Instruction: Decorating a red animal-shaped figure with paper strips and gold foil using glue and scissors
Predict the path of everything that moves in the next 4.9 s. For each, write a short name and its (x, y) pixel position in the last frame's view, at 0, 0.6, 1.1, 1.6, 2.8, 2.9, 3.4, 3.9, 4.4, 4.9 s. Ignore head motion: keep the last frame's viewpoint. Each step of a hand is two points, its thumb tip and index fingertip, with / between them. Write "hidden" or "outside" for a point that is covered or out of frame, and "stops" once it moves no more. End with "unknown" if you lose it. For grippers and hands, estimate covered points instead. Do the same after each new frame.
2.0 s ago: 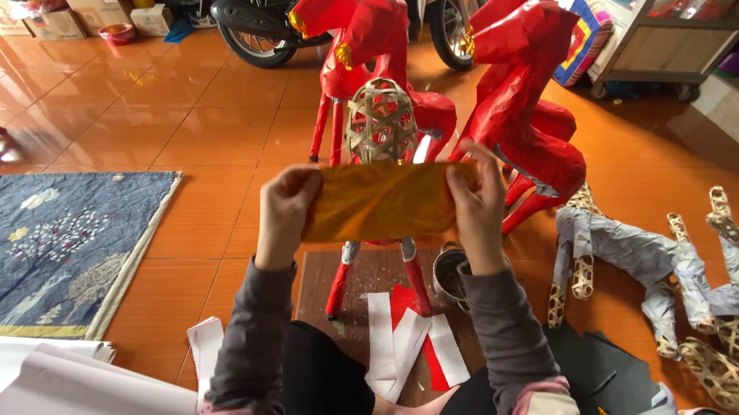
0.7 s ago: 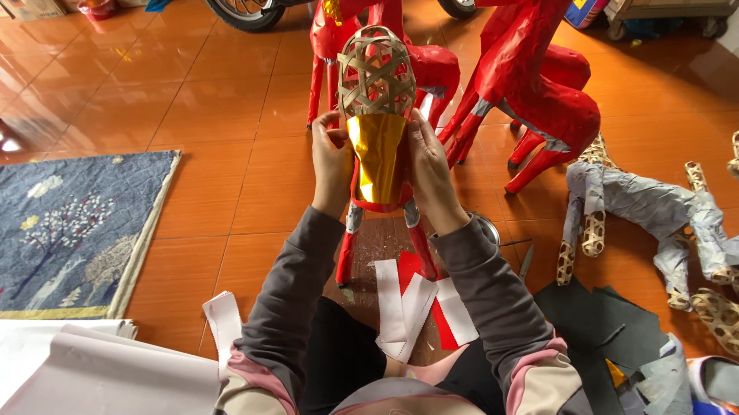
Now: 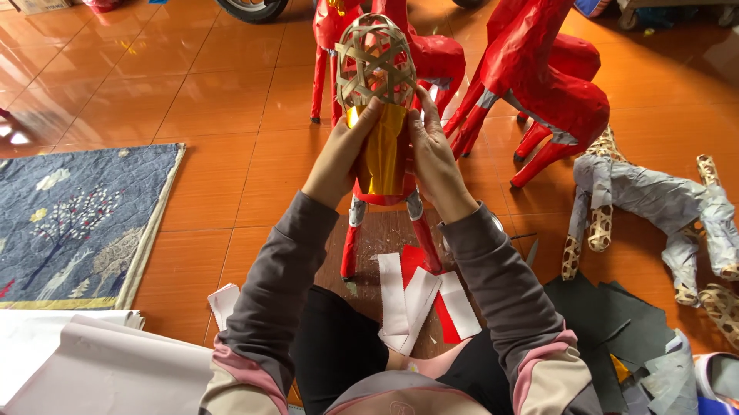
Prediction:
red animal figure with woven bamboo head: (380, 144) (373, 141) (328, 123) (314, 126) (275, 171) (276, 175) (286, 187) (292, 185) (300, 178) (306, 172)
large gold foil sheet: (381, 148) (371, 143) (313, 105) (306, 112) (287, 199) (290, 206) (306, 229) (309, 226) (320, 220) (327, 213)
left hand: (390, 85)/(384, 105) (361, 97)/(379, 95) (278, 57)/(313, 57) (263, 69)/(297, 69) (227, 190)/(256, 166) (242, 212)/(268, 184) (257, 241)/(286, 211) (256, 238)/(283, 213) (285, 233)/(284, 208) (292, 223)/(289, 207)
right hand: (413, 104)/(417, 80) (399, 102)/(405, 74) (331, 159)/(342, 116) (312, 143)/(331, 117) (300, 234)/(330, 178) (310, 239)/(323, 194) (335, 248)/(331, 242) (325, 252)/(331, 240) (335, 237)/(345, 243) (365, 241)/(349, 240)

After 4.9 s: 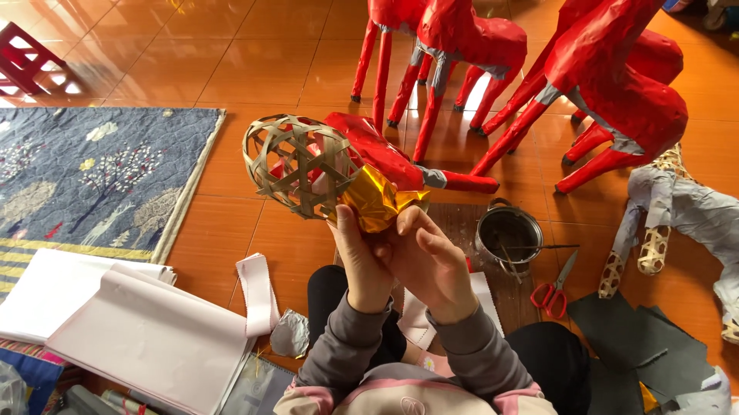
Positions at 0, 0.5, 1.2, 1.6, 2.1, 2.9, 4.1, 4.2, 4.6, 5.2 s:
red animal figure with woven bamboo head: (360, 152) (357, 149) (359, 146) (358, 145) (359, 143) (360, 144) (362, 142) (362, 142) (368, 137) (357, 134)
large gold foil sheet: (376, 198) (365, 191) (363, 187) (364, 186) (356, 178) (362, 179) (360, 177) (360, 177) (365, 173) (365, 167)
left hand: (338, 204)/(333, 186) (329, 191)/(328, 168) (329, 193)/(333, 168) (326, 185)/(338, 165) (318, 178)/(339, 169) (325, 177)/(344, 173) (324, 175)/(339, 164) (328, 179)/(344, 172) (335, 176)/(342, 164) (337, 163)/(343, 157)
right hand: (418, 234)/(398, 230) (377, 215)/(384, 206) (362, 218)/(378, 161) (368, 210)/(383, 158) (388, 203)/(404, 171) (379, 206)/(392, 164) (388, 199)/(398, 188) (387, 200)/(396, 194) (385, 207)/(388, 197) (381, 172)/(377, 122)

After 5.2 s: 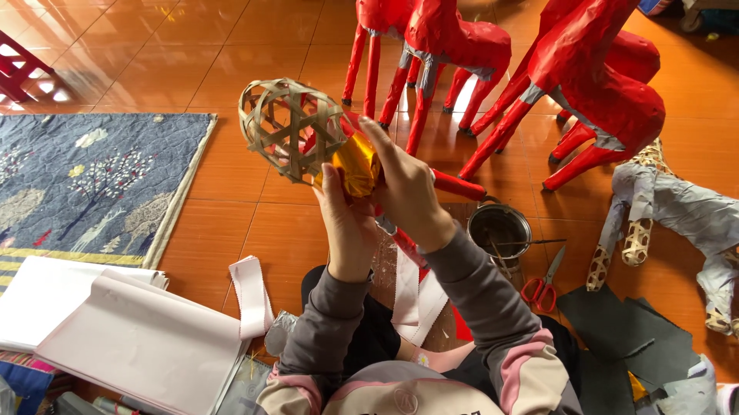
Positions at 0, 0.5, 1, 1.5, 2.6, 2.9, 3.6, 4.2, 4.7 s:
red animal figure with woven bamboo head: (346, 133) (382, 118) (387, 105) (394, 119) (417, 136) (419, 137) (411, 160) stops
large gold foil sheet: (354, 165) (363, 90) (393, 109) (398, 135) (419, 139) (416, 140) (411, 147) stops
left hand: (327, 161)/(333, 156) (337, 67)/(359, 59) (380, 82)/(389, 58) (366, 88)/(388, 89) (373, 102)/(425, 101) (378, 109)/(418, 99) (366, 188)/(379, 183) (383, 301)/(383, 299) (385, 306)/(386, 303)
right hand: (371, 170)/(365, 119) (391, 140)/(394, 145) (394, 158)/(388, 151) (395, 184)/(384, 164) (426, 33)/(421, 11) (409, 29)/(405, 14) (483, 172)/(479, 165) (435, 315)/(436, 323) (548, 334)/(548, 329)

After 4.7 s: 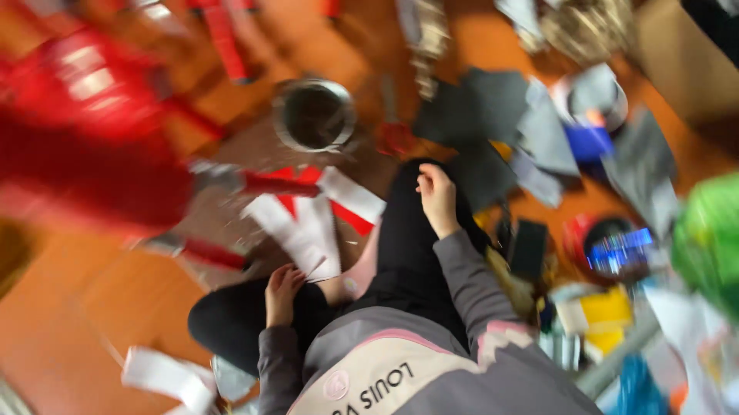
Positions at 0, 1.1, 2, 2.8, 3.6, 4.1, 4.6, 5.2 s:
small silver-backed gold foil piece: (231, 378) (231, 378) (231, 378) (231, 378) (198, 311) (202, 321) (187, 342) (135, 382)
red-handled scissors: (393, 127) (393, 127) (393, 127) (393, 127) (373, 108) hidden hidden (286, 358)
shiny blue foil strips: (619, 249) (642, 246) (593, 246) hidden hidden hidden hidden hidden
left hand: (290, 270)/(290, 264) (317, 290)/(313, 288) (225, 319)/(220, 318) (240, 376)/(230, 394) (217, 323)/(207, 321) (224, 317)/(217, 318) (197, 337)/(187, 334) (174, 371)/(147, 375)
right hand: (422, 177)/(419, 172) (582, 247)/(575, 249) (371, 186)/(373, 187) (365, 168)/(364, 166) (364, 132)/(364, 119) unknown

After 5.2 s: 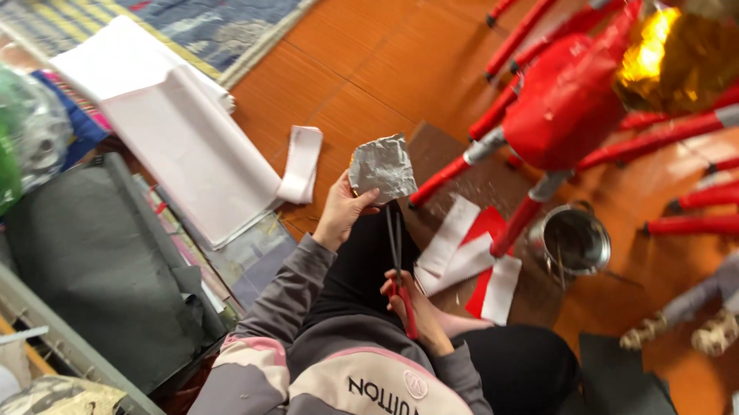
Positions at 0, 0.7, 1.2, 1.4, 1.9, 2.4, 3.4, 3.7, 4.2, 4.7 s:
small silver-backed gold foil piece: (382, 169) (396, 215) (368, 222) (349, 222) (302, 226) (355, 230) (372, 234) (316, 208) (359, 191) (407, 213)
crinkled gold foil offcut: hidden hidden hidden hidden (361, 207) (361, 207) (347, 204) (330, 207) (304, 212) (304, 212)
red-handled scissors: (400, 277) (398, 268) (373, 257) (360, 255) (445, 309) (557, 310) (568, 316) stops
wooden glue brush: (560, 265) (560, 265) (560, 265) (560, 265) (560, 265) (560, 265) (563, 259) (566, 258) (556, 247) (424, 245)
left hand: (380, 191)/(370, 172) (392, 233)/(386, 214) (367, 241)/(360, 225) (352, 241)/(344, 228) (298, 224)/(298, 222) (351, 218)/(348, 215) (367, 229)/(369, 225) (309, 205)/(305, 209) (353, 175)/(357, 166) (403, 201)/(411, 186)
right hand: (389, 294)/(387, 278) (384, 279)/(383, 273) (364, 262)/(362, 262) (349, 258)/(350, 262) (439, 291)/(439, 279) (558, 302)/(562, 302) (547, 284)/(553, 269) (550, 284)/(559, 273) (536, 279)/(529, 270) (440, 284)/(438, 269)

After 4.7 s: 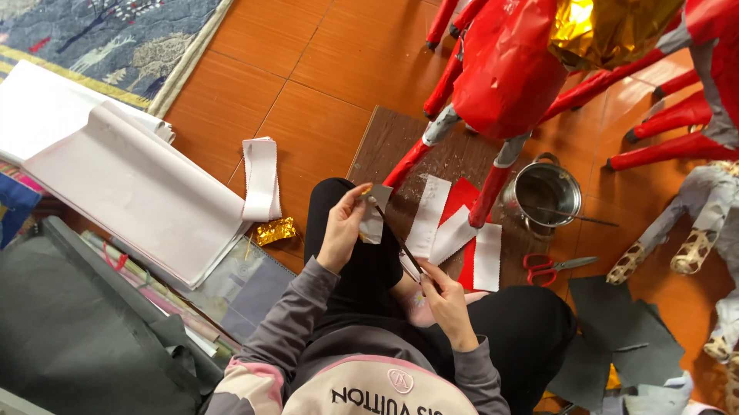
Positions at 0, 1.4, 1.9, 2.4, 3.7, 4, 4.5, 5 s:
red animal figure with woven bamboo head: (514, 69) (514, 69) (514, 69) (514, 69) (549, 44) (577, 42) (558, 39) (552, 34)
large gold foil sheet: (610, 32) (610, 32) (610, 32) (610, 32) (590, 17) (662, 18) (625, 13) (622, 17)
small silver-backed gold foil piece: (373, 213) (359, 192) (366, 197) (389, 218) (548, 93) (566, 95) (554, 89) (569, 72)
wooden glue brush: (398, 240) (388, 252) (394, 255) (450, 267) hidden hidden hidden (611, 257)
left hand: (366, 202)/(370, 185) (351, 188)/(354, 177) (359, 186)/(361, 175) (380, 209)/(384, 200) outside outside outside outside
right hand: (422, 277)/(417, 262) (416, 281)/(407, 269) (417, 279)/(410, 268) (448, 262)/(449, 250) (573, 103)/(560, 108) (573, 100)/(558, 105) (583, 119)/(591, 96) (561, 71)/(584, 72)

